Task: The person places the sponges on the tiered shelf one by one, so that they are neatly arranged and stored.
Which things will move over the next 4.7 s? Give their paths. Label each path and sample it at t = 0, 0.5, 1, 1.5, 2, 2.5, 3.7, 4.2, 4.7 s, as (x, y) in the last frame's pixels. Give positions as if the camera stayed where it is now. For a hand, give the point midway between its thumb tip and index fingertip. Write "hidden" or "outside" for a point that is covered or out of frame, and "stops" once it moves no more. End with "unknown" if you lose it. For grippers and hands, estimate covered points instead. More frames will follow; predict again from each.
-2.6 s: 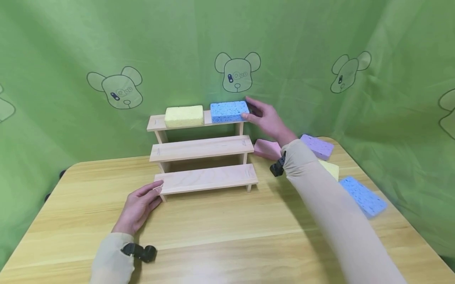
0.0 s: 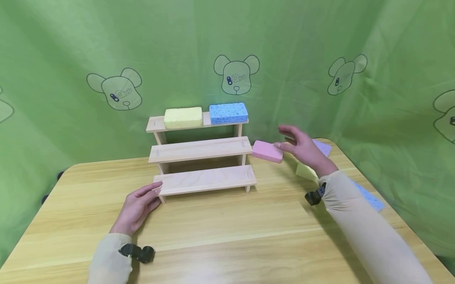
pink sponge: (267, 151) (267, 151) (267, 151) (267, 151) (267, 151) (268, 151) (270, 147) (274, 147) (275, 147)
right hand: (288, 136) (288, 140) (287, 142) (287, 147) (285, 155) (285, 156) (290, 148) (294, 147) (295, 147)

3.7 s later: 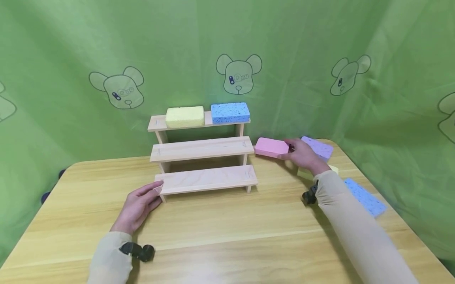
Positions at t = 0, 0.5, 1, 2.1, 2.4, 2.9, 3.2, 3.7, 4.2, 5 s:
pink sponge: (272, 148) (275, 147) (277, 147) (287, 145) (287, 144) (288, 144) (288, 145) (288, 146) (285, 145) (281, 145)
right hand: (292, 148) (296, 147) (297, 148) (308, 145) (309, 145) (309, 144) (310, 145) (309, 145) (307, 145) (304, 144)

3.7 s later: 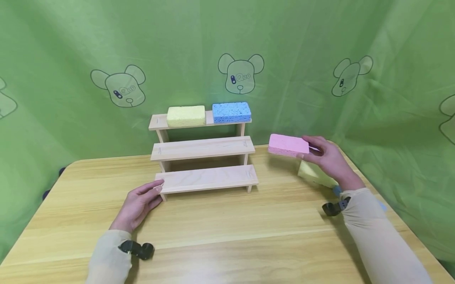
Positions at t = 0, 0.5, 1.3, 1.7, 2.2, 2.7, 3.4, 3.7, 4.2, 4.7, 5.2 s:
pink sponge: (289, 146) (286, 145) (282, 145) (278, 144) (274, 145) (266, 144) (258, 145) (257, 143) (251, 144) (244, 144) (235, 146)
right hand: (310, 145) (308, 145) (305, 145) (301, 144) (297, 144) (289, 143) (281, 144) (280, 143) (275, 143) (268, 143) (258, 144)

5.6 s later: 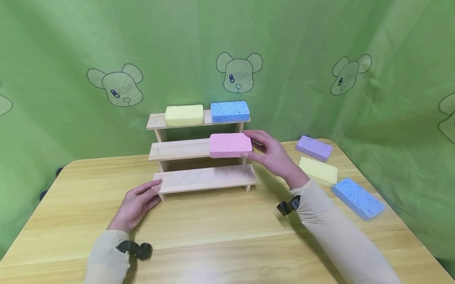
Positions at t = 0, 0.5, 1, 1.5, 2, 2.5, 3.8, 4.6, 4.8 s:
pink sponge: (230, 145) (224, 146) (219, 147) (213, 146) (209, 146) (205, 147) (192, 148) (185, 149) (183, 149)
right hand: (254, 143) (248, 145) (244, 145) (238, 145) (234, 145) (229, 144) (217, 146) (209, 146) (208, 146)

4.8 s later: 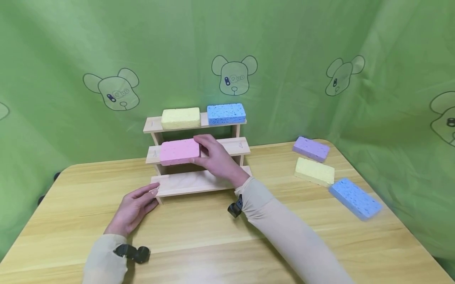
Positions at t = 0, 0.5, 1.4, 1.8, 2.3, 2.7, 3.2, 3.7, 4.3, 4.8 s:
right hand: (204, 148) (203, 147) (214, 146) (219, 148) (228, 149) (237, 148) (250, 150) (261, 153) (274, 157) (284, 158)

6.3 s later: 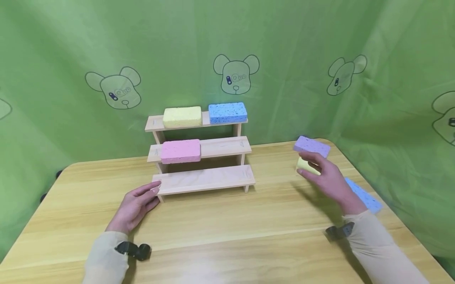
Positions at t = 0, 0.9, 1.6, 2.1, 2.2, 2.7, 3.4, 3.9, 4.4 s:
yellow sponge: (311, 168) (311, 168) (311, 168) (315, 170) (315, 171) (313, 170) (310, 167) (305, 166) (300, 166)
right hand: (308, 161) (327, 164) (333, 169) (329, 172) (330, 172) (333, 170) (329, 167) (325, 166) (320, 165)

